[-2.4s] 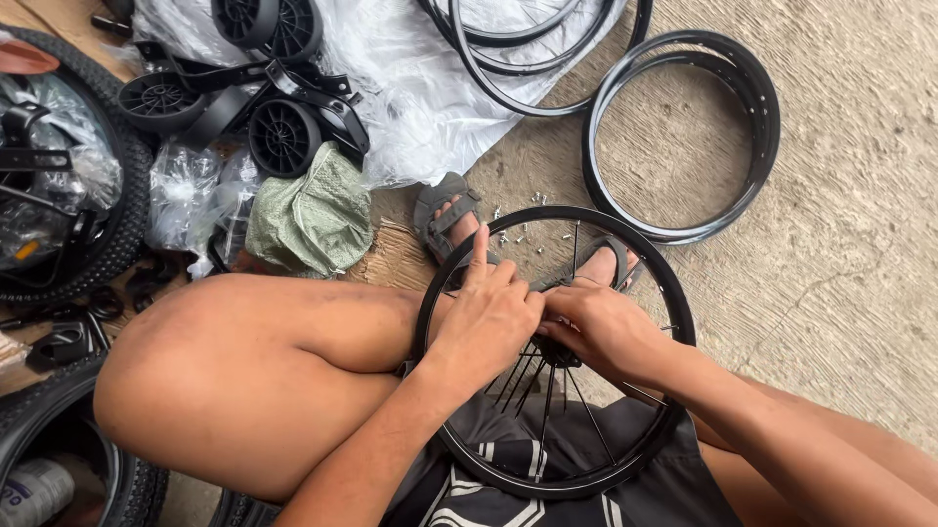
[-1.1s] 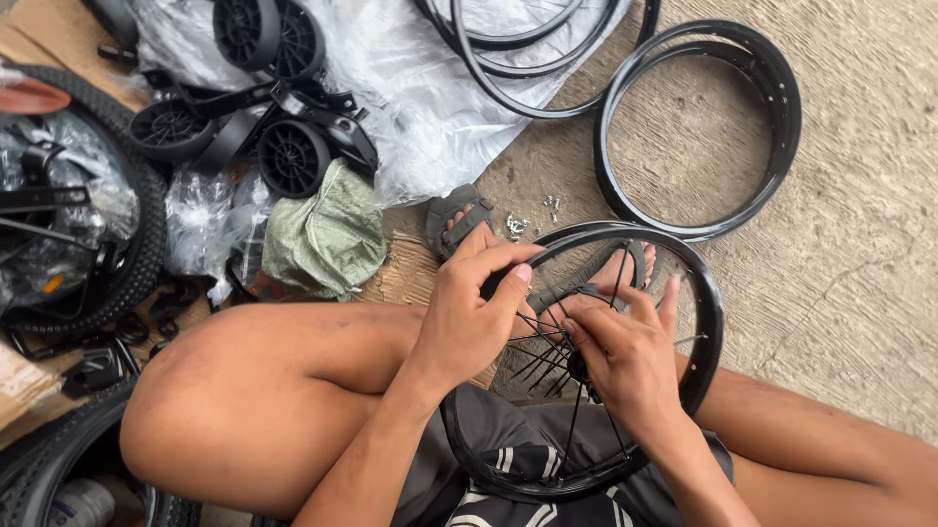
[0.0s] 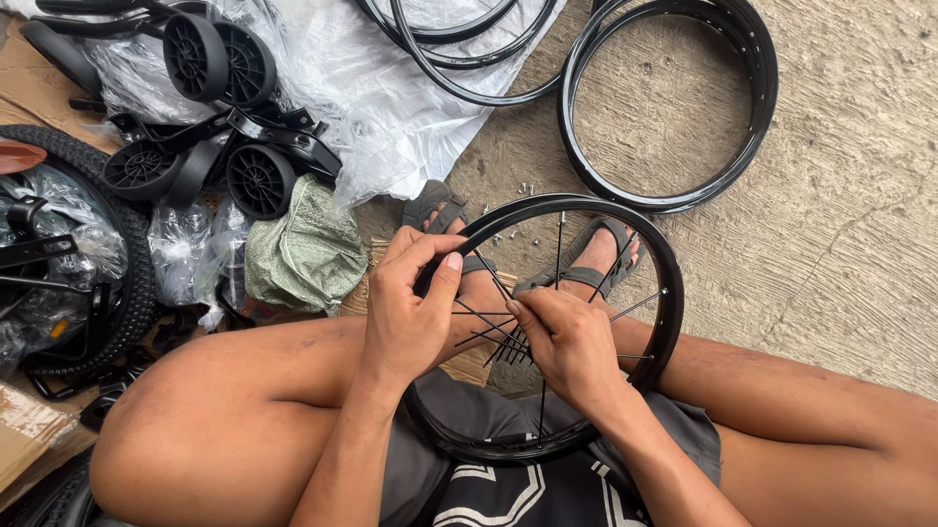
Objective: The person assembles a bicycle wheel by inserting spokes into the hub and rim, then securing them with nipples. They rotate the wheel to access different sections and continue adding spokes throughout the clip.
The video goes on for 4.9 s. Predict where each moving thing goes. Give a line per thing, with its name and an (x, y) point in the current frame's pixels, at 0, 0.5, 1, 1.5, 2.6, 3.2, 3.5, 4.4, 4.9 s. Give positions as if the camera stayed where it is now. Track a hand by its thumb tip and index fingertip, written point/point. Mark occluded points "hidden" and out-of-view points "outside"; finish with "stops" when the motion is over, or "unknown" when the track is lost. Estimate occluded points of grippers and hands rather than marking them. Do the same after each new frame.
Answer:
small black spoked bicycle wheel: (539, 331) (517, 342) (518, 365) (502, 374) (458, 384) (433, 385) (423, 386) (396, 383) (384, 381)
small silver spoke nipple: hidden hidden hidden hidden hidden (366, 305) (343, 310) (328, 299) (312, 303)
left hand: (458, 254)/(467, 238) (448, 184)/(447, 181) (472, 241)/(480, 234) (462, 233)/(458, 230) (381, 314)/(394, 294) (360, 309)/(362, 299) (339, 316)/(337, 303) (322, 307)/(326, 301) (308, 309)/(311, 303)
right hand: (512, 307)/(517, 301) (502, 327)/(507, 321) (503, 353)/(510, 347) (484, 360)/(490, 352) (437, 362)/(444, 359) (413, 367)/(420, 361) (402, 368)/(410, 362) (373, 366)/(382, 363) (363, 365)/(375, 362)

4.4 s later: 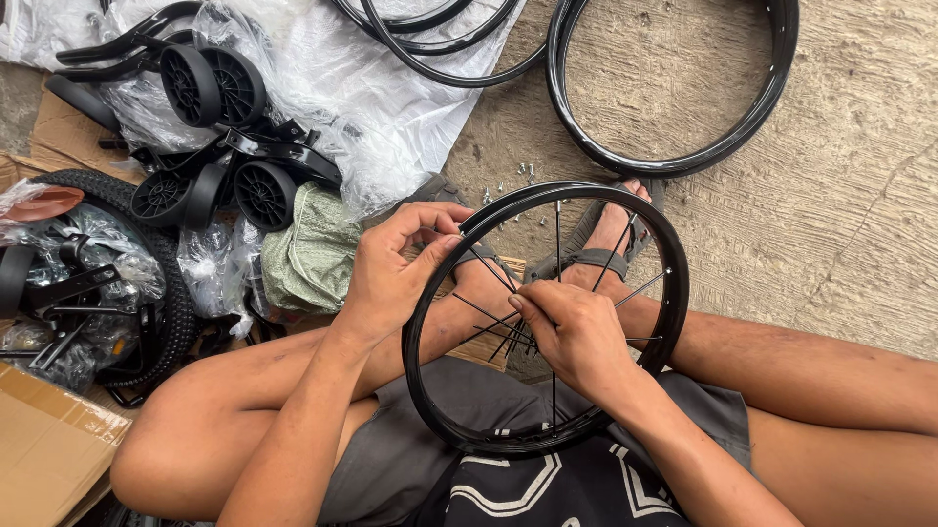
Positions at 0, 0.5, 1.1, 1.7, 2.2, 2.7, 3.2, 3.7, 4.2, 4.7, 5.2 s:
small black spoked bicycle wheel: (545, 318) (534, 315) (526, 314) (518, 318) (505, 328) (526, 329) (522, 334) (518, 333) (509, 334) (500, 333) (491, 336)
small silver spoke nipple: hidden hidden hidden hidden hidden hidden hidden (439, 227) (432, 236) (421, 240) (413, 249)
left hand: (456, 241)/(457, 235) (444, 241)/(446, 235) (441, 241)/(450, 208) (490, 201)/(530, 173) (513, 164)/(529, 141) (506, 209)/(507, 196) (466, 184)/(466, 170) (433, 237)/(433, 220) (426, 251)/(428, 239) (419, 253)/(419, 241) (399, 258)/(405, 247)
right hand: (515, 303)/(522, 299) (505, 301)/(515, 299) (497, 301)/(507, 299) (490, 304)/(503, 304) (477, 317)/(488, 314) (501, 312)/(512, 314) (497, 312)/(508, 312) (490, 316)/(501, 315) (484, 315)/(494, 313) (478, 315)/(486, 311) (468, 318)/(477, 315)

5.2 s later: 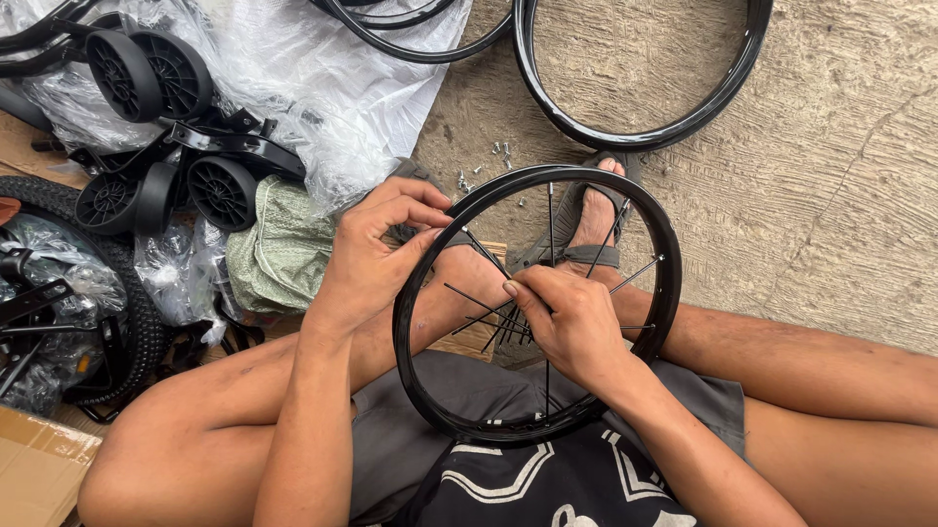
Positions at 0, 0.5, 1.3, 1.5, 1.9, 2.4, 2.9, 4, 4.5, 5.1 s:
small black spoked bicycle wheel: (536, 303) (532, 308) (524, 312) (523, 314) (523, 314) (521, 317) (518, 321) stops
small silver spoke nipple: (456, 224) (449, 231) (444, 233) (442, 236) (445, 238) (443, 242) (441, 248) stops
left hand: (442, 234)/(449, 221) (431, 241)/(438, 223) (432, 240)/(444, 224) (435, 242)/(445, 223) (431, 245)/(444, 222) (436, 246)/(444, 230) (433, 250)/(440, 234) stops
right hand: (510, 289)/(517, 286) (502, 296)/(509, 288) (498, 301)/(506, 293) (496, 303)/(504, 296) (496, 302)/(504, 294) (495, 306)/(501, 299) stops

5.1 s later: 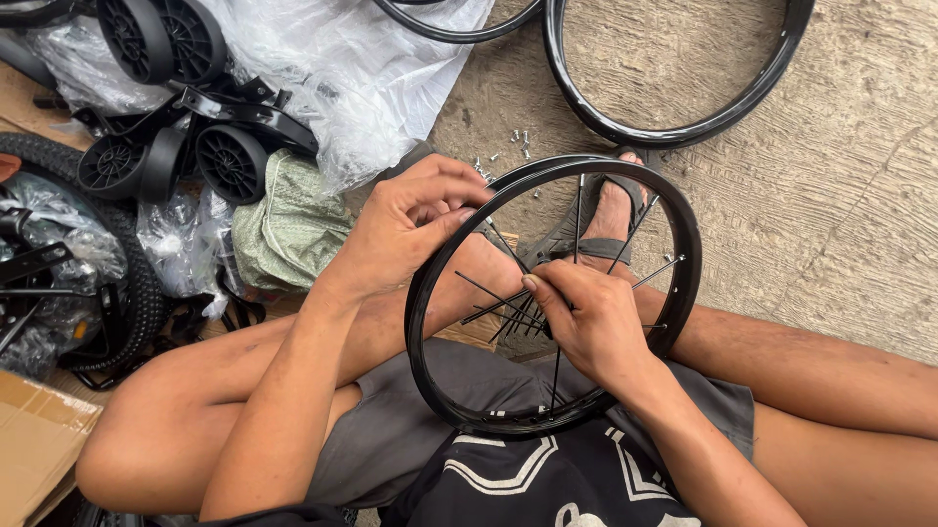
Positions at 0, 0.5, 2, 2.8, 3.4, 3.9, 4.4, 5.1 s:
small black spoked bicycle wheel: (553, 296) (552, 297) (568, 293) (567, 291) (564, 291) (567, 289) (574, 288) (577, 286)
left hand: (470, 220)/(485, 199) (474, 221)/(487, 208) (513, 222)/(506, 189) (512, 198)/(494, 191) (498, 198)/(488, 192) (433, 182)/(438, 156) (532, 313)/(546, 280) (552, 277)/(546, 259)
right hand: (530, 283)/(536, 278) (529, 284)/(535, 278) (535, 271)/(549, 276) (533, 262)/(546, 268) (529, 257)/(543, 266) (533, 257)/(546, 261) (558, 258)/(556, 259) (563, 269)/(561, 257)

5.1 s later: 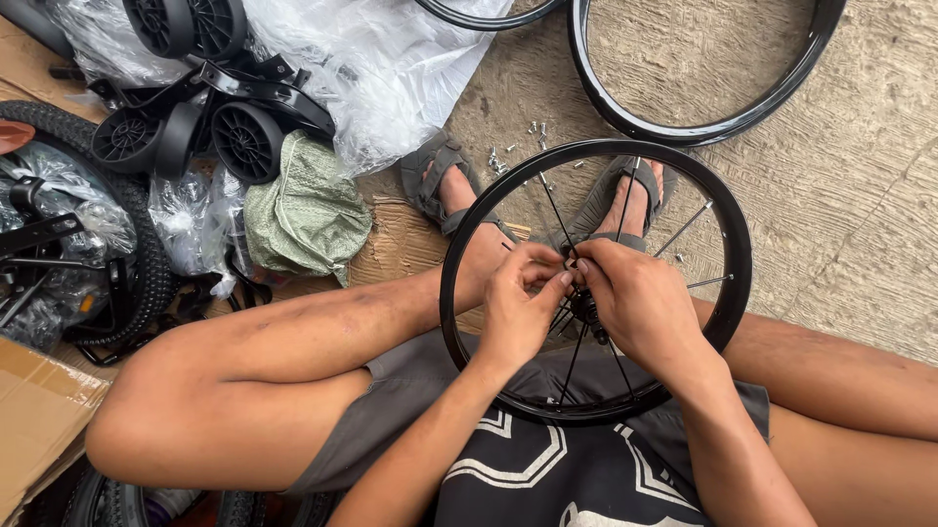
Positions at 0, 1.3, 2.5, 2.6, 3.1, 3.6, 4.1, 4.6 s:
small black spoked bicycle wheel: (595, 283) (575, 282) (525, 291) (523, 290) (522, 291) (519, 291) (519, 293) (540, 285)
left hand: (569, 272)/(563, 254) (482, 261)/(512, 273) (427, 280)/(456, 300) (424, 280)/(453, 300) (422, 282)/(451, 301) (416, 284)/(443, 301) (419, 287)/(446, 300) (453, 281)/(481, 293)
right hand: (583, 263)/(581, 252) (541, 291)/(553, 282) (683, 326)/(678, 304) (676, 328)/(676, 307) (675, 328)/(670, 310) (797, 237)/(785, 219) (665, 250)/(668, 243) (725, 126)/(735, 128)

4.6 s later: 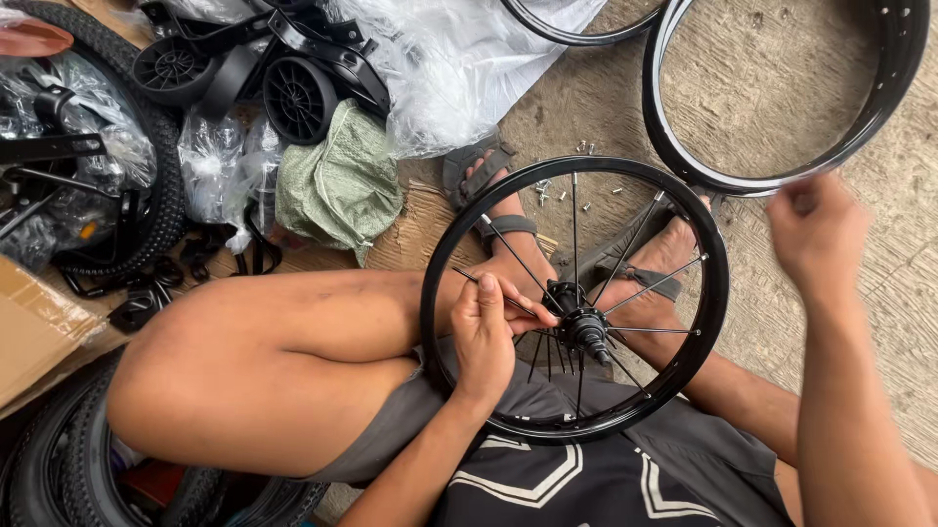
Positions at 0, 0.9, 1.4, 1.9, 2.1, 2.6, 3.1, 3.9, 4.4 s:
small black spoked bicycle wheel: (575, 299) (593, 288) (597, 289) (633, 300) (627, 298) (626, 342) (617, 324) (613, 339) (625, 344)
small silver spoke nipple: hidden hidden hidden hidden hidden (631, 336) (676, 314) hidden hidden
left hand: (488, 278)/(512, 296) (503, 284)/(535, 300) (526, 281)/(557, 298) (613, 302)/(637, 309) (611, 301)/(628, 313) (673, 352)/(666, 326) (674, 362)/(674, 331) (674, 348)/(677, 318) (659, 361)/(681, 323)
right hand: (773, 181)/(782, 185) (454, 267)/(441, 265) (482, 275)/(471, 278) (550, 292)/(546, 291) (554, 292)/(557, 289) (654, 341)/(645, 325) (693, 320)/(692, 289) (745, 378)/(696, 317) (731, 423)/(685, 357)

